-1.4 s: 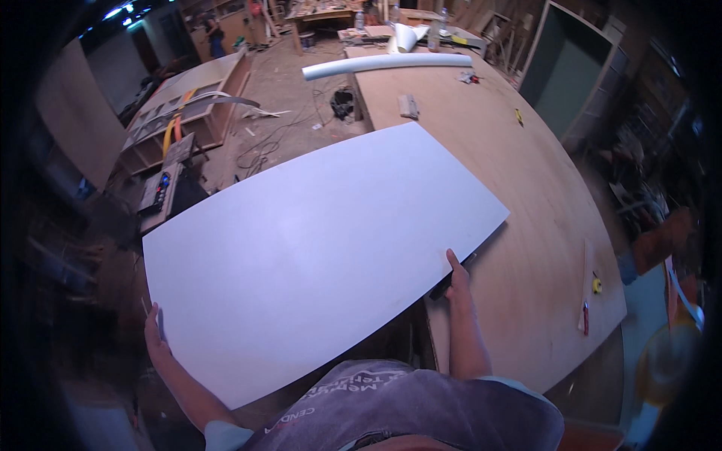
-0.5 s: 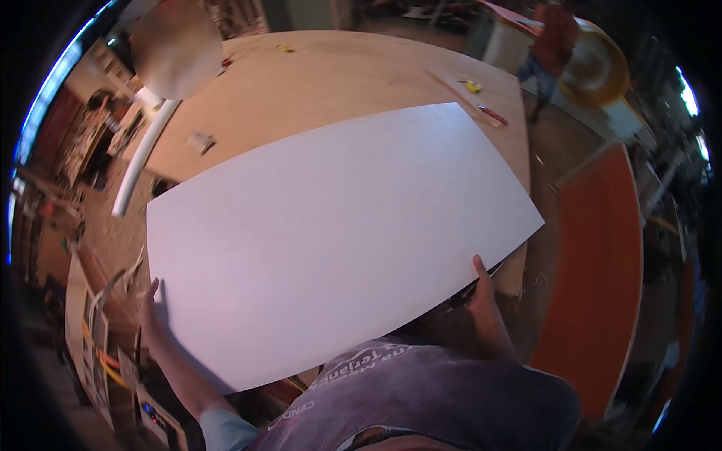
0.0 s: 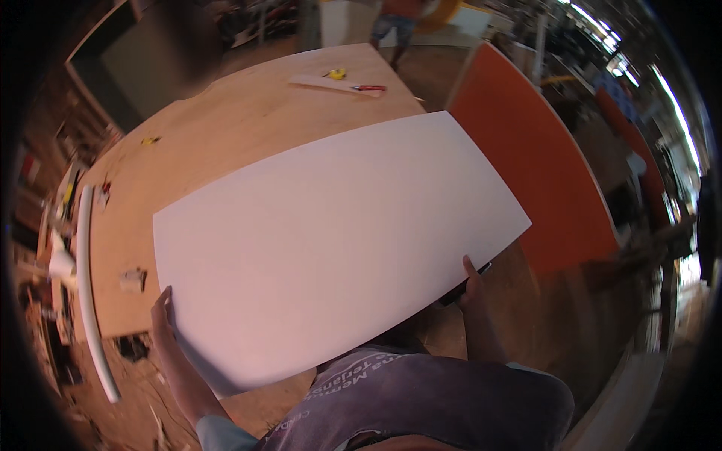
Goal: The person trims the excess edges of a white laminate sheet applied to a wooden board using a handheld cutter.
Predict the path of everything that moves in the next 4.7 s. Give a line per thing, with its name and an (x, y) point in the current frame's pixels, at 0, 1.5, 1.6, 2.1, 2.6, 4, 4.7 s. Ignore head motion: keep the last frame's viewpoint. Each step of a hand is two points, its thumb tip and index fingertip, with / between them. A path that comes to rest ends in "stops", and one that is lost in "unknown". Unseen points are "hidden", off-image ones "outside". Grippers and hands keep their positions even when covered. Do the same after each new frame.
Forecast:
white laminated board: (327, 242) (265, 238) (259, 238) (247, 236) (230, 246) (221, 271) (221, 269)
flat dark metal cutter blade: (460, 290) (404, 334) (392, 331) (351, 362) hidden (200, 347) (200, 350)
left hand: (166, 290)/(170, 289) (203, 316)/(201, 310) (206, 315)/(202, 306) (219, 335)/(223, 304) (222, 344)/(232, 318) (225, 320)/(235, 297) (227, 323)/(237, 301)
right hand: (466, 255)/(455, 252) (424, 320)/(417, 322) (405, 317)/(399, 319) (353, 344)/(346, 344) (303, 387)/(295, 385) (192, 346)/(210, 347) (196, 350)/(214, 349)

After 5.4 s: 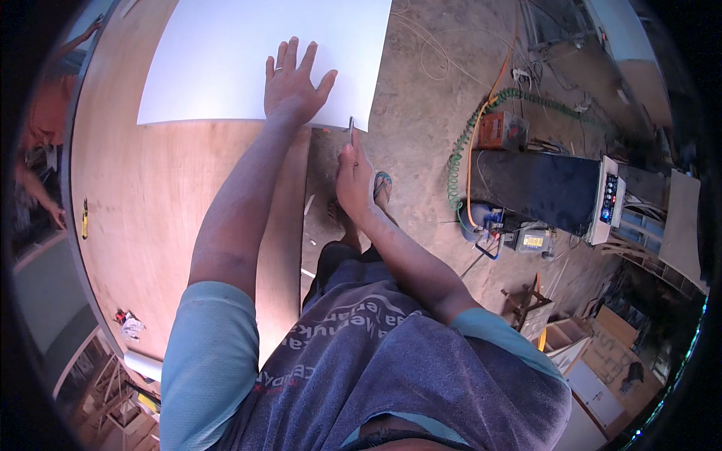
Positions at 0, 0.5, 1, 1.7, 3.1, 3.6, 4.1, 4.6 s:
white laminated board: (276, 34) (276, 27) hidden hidden hidden outside outside outside
flat dark metal cutter blade: (351, 133) (354, 113) (354, 109) (358, 113) (371, 40) (375, 1) outside outside
long white laminate strip: hidden hidden hidden (372, 116) (397, 72) (402, 48) (380, 35) outside
right hand: (348, 148)/(352, 131) (351, 125)/(345, 136) (350, 119)/(348, 136) (353, 118)/(349, 144) (369, 43)/(370, 29) (375, 2)/outside outside outside

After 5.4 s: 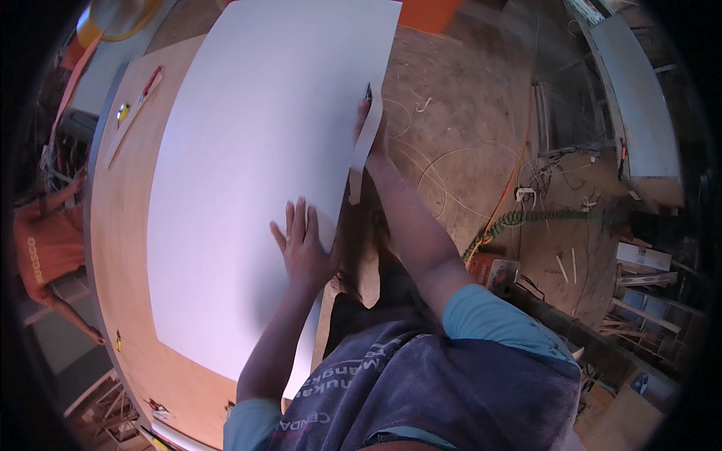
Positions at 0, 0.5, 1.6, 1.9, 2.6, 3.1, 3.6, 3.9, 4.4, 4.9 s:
white laminated board: (259, 158) (269, 128) (272, 115) (275, 113) (273, 125) (273, 127) (268, 126) (283, 107) (300, 45) (300, 59)
flat dark metal cutter blade: (368, 97) (379, 54) (383, 52) (385, 46) (392, 43) (397, 25) (403, 13) (470, 54) (468, 78) (438, 38)
long white laminate strip: (367, 135) (382, 75) (381, 60) (379, 49) (374, 45) (370, 25) (380, 9) (411, 15) (427, 27) (427, 27)
left hand: (334, 240)/(307, 208) (326, 250)/(310, 220) (328, 261)/(309, 225) (327, 260)/(309, 223) (329, 260)/(314, 227) (329, 261)/(316, 230) (331, 262)/(317, 233) (336, 251)/(317, 216) (372, 78)/(343, 59) (380, 44)/(363, 31)
right hand: (364, 100)/(360, 106) (376, 53)/(372, 60) (376, 53)/(373, 63) (380, 44)/(374, 52) (386, 45)/(385, 47) (392, 24)/(391, 23) (405, 5)/(398, 10) (444, 32)/(445, 43) (462, 62)/(460, 72) (429, 24)/(425, 34)

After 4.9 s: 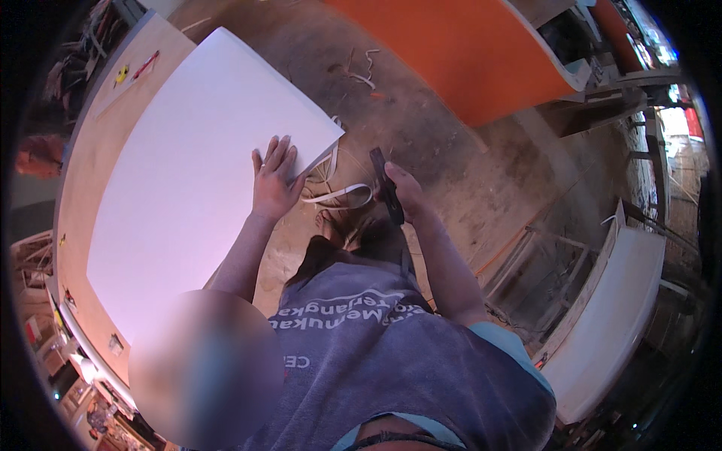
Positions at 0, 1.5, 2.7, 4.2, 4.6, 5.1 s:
white laminated board: (197, 180) (202, 166) (203, 172) (195, 158) (167, 203) (167, 213)
flat dark metal cutter blade: (386, 186) (346, 155) (332, 140) (285, 97) (289, 71) (289, 74)
short white laminate strip: hidden hidden (332, 133) (317, 98) (332, 72) (329, 69)
left hand: (300, 174)/(292, 149) (256, 145)/(223, 141) (258, 147)/(223, 142) (258, 151)/(226, 142) (264, 138)/(230, 137) (269, 134)/(235, 134)
right hand: (389, 163)/(377, 172) (352, 160)/(346, 152) (335, 146)/(337, 149) (285, 106)/(285, 102) (290, 84)/(286, 84) (285, 76)/(290, 78)

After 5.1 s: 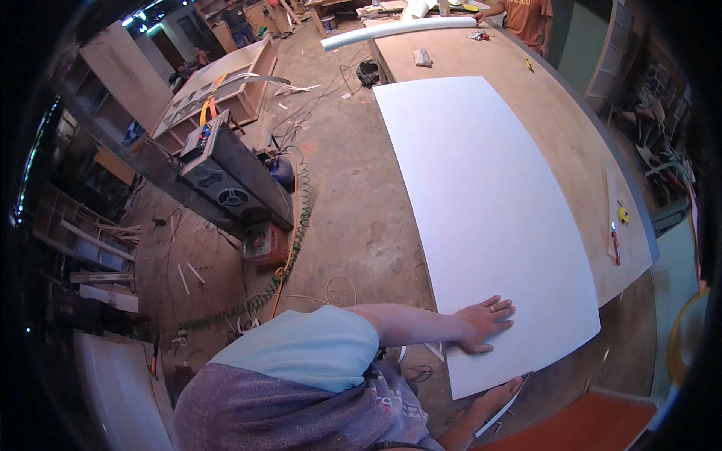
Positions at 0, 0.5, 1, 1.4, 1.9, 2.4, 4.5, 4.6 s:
left hand: (489, 348)/(509, 321) (512, 339)/(522, 309) stops

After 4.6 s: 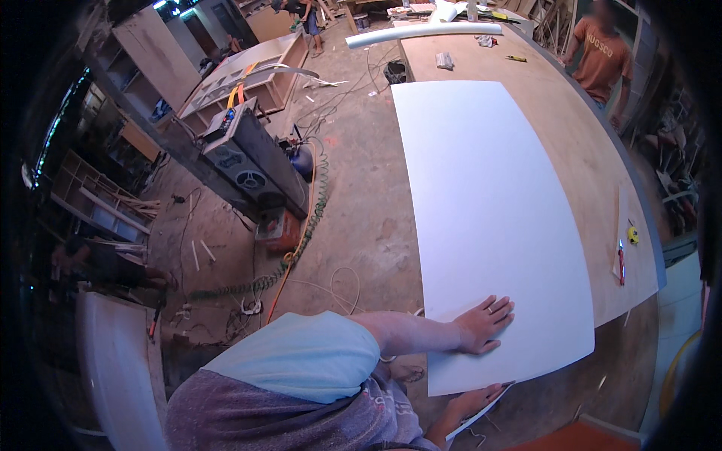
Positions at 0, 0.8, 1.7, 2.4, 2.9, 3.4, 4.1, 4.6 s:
white laminated board: (494, 228) (498, 232) (475, 231) (467, 232) (465, 232) (477, 230) (500, 236) (505, 222)
flat dark metal cutter blade: (504, 387) (501, 389) (518, 370) (562, 356) (577, 345) (454, 401) (313, 417) outside
short white laminate strip: (478, 415) (482, 417) (513, 418) (542, 399) (565, 376) (577, 382) (497, 396) hidden
left hand: (496, 343)/(511, 314) (497, 345)/(513, 316) (486, 330)/(505, 303) (483, 331)/(504, 306) (483, 331)/(505, 307) (487, 334)/(509, 309) (472, 346)/(500, 325) (329, 284)/(331, 281)
right hand: (496, 385)/(501, 382) (495, 384)/(499, 380) (510, 370)/(512, 371) (560, 354)/(556, 353) (574, 346)/(572, 345) (567, 384)/(565, 388) (327, 423)/(322, 416) outside

